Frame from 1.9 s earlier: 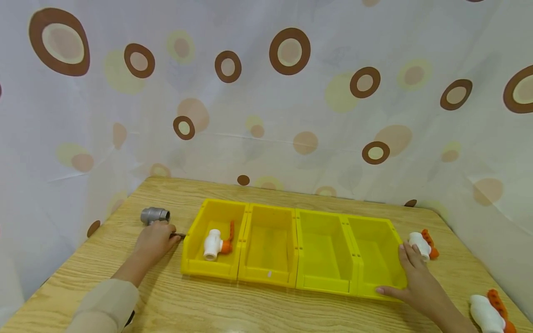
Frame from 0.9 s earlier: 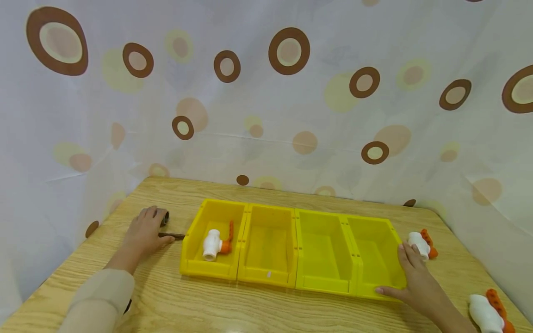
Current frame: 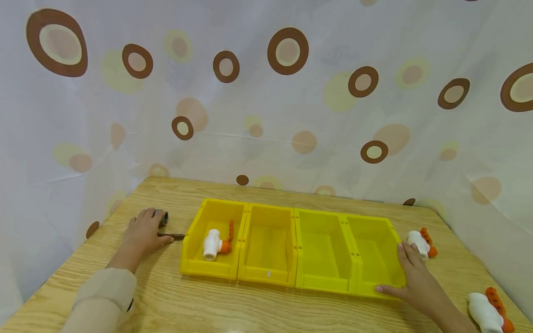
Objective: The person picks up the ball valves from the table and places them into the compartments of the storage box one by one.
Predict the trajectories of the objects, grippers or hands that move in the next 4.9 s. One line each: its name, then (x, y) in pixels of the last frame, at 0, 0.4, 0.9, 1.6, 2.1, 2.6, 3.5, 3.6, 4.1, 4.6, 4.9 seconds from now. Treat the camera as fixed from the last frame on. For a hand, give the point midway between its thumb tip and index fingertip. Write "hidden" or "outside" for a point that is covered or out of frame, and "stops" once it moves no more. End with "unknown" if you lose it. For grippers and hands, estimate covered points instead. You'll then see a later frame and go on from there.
gray metal ball valve with dark lever: (157, 221) (155, 223) (154, 226) (153, 227) (151, 229) (150, 231) (149, 234) stops
left hand: (179, 223) (179, 224) (178, 226) (177, 229) (176, 229) (176, 230) (176, 234) (176, 235) (175, 235) (173, 240) (174, 240)

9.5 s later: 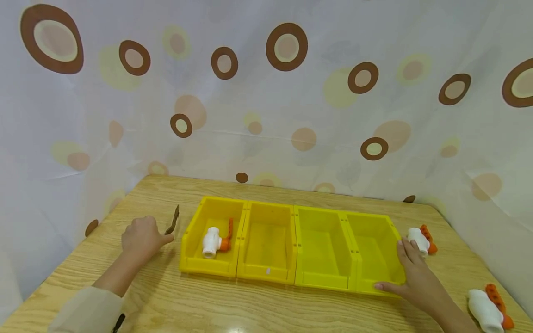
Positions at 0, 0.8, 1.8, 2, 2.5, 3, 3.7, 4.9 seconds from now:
gray metal ball valve with dark lever: (147, 232) (154, 228) (167, 224) (172, 223) (185, 224) (198, 225) (218, 226) (246, 228)
left hand: (175, 239) (182, 233) (193, 228) (198, 228) (209, 229) (221, 230) (240, 232) (267, 233)

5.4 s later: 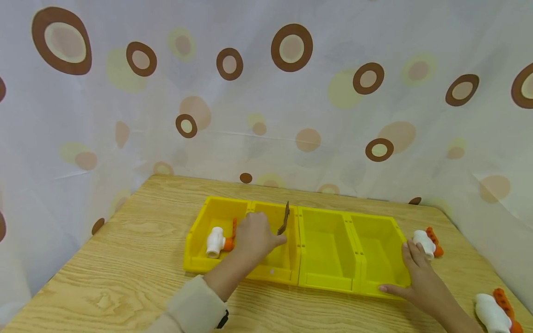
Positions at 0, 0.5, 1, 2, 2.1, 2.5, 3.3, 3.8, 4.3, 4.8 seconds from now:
gray metal ball valve with dark lever: (261, 231) (266, 235) (269, 237) (269, 246) (269, 246) (268, 248) stops
left hand: (282, 236) (286, 238) (290, 241) (287, 249) (287, 249) (287, 250) (287, 252) (285, 250) (285, 252) (286, 241)

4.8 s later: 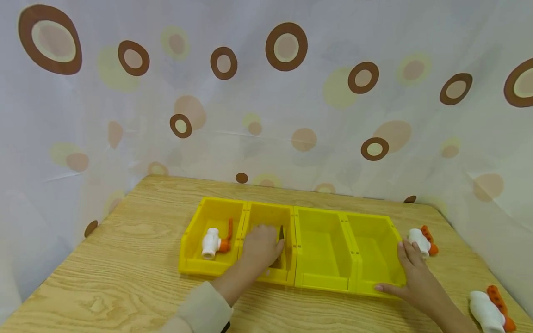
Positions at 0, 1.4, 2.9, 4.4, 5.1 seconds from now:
left hand: (282, 241) (257, 230) (223, 234) (218, 236) (218, 236)

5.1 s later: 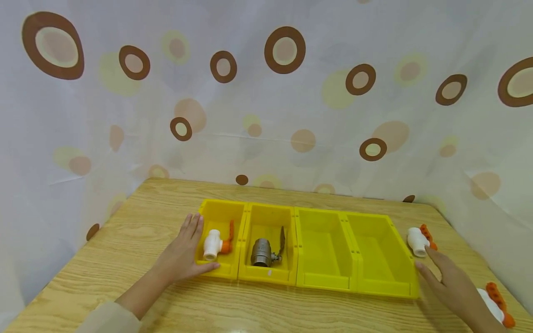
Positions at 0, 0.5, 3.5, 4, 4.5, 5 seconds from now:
white plastic ball valve with orange handle: (492, 306) (492, 306) hidden hidden hidden (452, 281)
right hand: (420, 251) (435, 256) unknown

